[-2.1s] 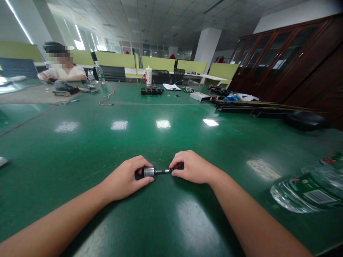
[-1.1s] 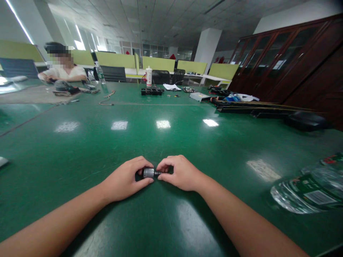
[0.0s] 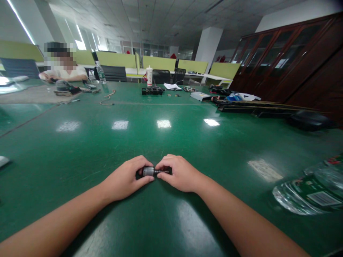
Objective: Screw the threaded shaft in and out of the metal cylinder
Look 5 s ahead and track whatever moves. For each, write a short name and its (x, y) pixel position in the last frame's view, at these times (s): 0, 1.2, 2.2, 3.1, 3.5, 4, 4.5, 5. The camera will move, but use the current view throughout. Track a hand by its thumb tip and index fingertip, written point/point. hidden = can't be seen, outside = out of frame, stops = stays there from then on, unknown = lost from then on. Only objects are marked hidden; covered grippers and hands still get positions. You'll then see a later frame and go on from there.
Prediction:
black coil spring: (162, 171) (164, 172) (170, 171) (176, 168) (162, 170) stops
right hand: (159, 175)/(155, 173) (162, 176)/(158, 174) (169, 174)/(164, 173) (174, 173)/(169, 171) (157, 176)/(154, 170) stops

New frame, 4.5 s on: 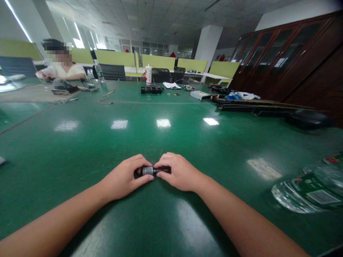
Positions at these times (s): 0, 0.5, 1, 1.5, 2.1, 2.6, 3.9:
black coil spring: (162, 170) (162, 171) (162, 172) (163, 171) (166, 171) (167, 171) (176, 168)
right hand: (158, 175)/(153, 171) (158, 176)/(154, 172) (159, 176)/(156, 173) (161, 176)/(157, 173) (164, 175)/(159, 173) (164, 175)/(161, 173) (172, 173)/(170, 171)

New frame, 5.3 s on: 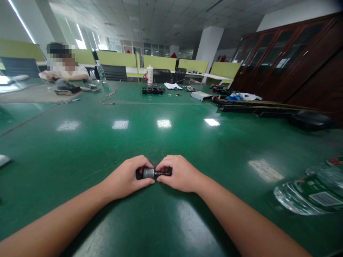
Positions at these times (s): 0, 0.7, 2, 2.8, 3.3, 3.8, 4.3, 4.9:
silver metal cylinder with shaft: (149, 173) (149, 177) (146, 184) (147, 183) (144, 180) stops
black coil spring: (163, 173) (163, 176) (161, 182) (163, 182) (161, 180) (162, 180) (165, 180) (166, 182)
left hand: (152, 180)/(152, 172) (152, 186)/(152, 177) (152, 192)/(150, 183) (152, 191)/(149, 183) (148, 189)/(145, 181) (146, 189)/(145, 180) (147, 189)/(145, 181) (145, 194)/(144, 178)
right hand: (159, 179)/(156, 173) (160, 183)/(156, 178) (158, 189)/(155, 184) (161, 189)/(157, 185) (159, 187)/(155, 183) (160, 188)/(158, 184) stops

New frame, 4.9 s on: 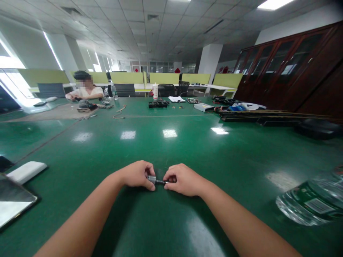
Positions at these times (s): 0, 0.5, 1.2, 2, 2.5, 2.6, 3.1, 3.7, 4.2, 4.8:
black coil spring: (169, 183) (170, 184) (169, 182) (173, 177) (162, 181) stops
left hand: (153, 191)/(153, 180) (151, 193)/(149, 186) (152, 191)/(149, 185) (151, 187)/(148, 181) (153, 188)/(151, 180) stops
right hand: (166, 187)/(164, 184) (166, 189)/(165, 186) (167, 187)/(163, 183) (171, 181)/(168, 179) (158, 185)/(155, 181) (160, 187)/(155, 181) (163, 185)/(157, 179) (159, 186)/(154, 183) stops

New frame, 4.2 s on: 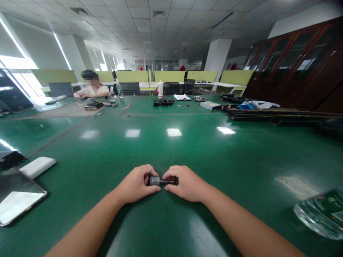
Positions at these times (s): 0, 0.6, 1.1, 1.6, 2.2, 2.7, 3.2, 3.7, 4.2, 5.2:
black coil spring: (168, 182) (169, 181) (170, 182) (171, 182) (173, 181) (176, 180) (178, 180) (184, 176) (170, 180) (172, 180)
right hand: (167, 189)/(162, 183) (166, 187)/(163, 184) (168, 186)/(164, 184) (167, 188)/(166, 184) (170, 185)/(168, 183) (173, 185)/(170, 183) (174, 183)/(172, 182) (182, 181)/(180, 178) (168, 185)/(164, 178) (170, 185)/(166, 179)

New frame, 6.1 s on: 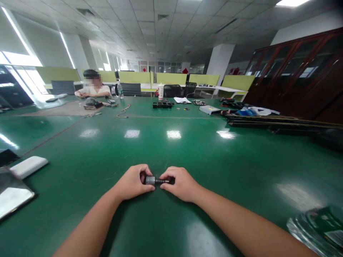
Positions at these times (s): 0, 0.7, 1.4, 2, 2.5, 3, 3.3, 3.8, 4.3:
silver metal cylinder with shaft: (151, 181) (151, 178) (150, 177) (154, 177) (157, 179) stops
black coil spring: (165, 181) (169, 179) (176, 177) (169, 178) (169, 180) stops
left hand: (153, 188)/(151, 179) (154, 185)/(152, 178) (154, 183)/(151, 177) (156, 184)/(155, 176) (159, 185)/(160, 176) (160, 187)/(161, 180) stops
right hand: (162, 187)/(160, 182) (165, 184)/(165, 180) (173, 179)/(172, 178) (168, 182)/(165, 175) (163, 185)/(162, 181) (164, 185)/(163, 181) (165, 187)/(163, 181) stops

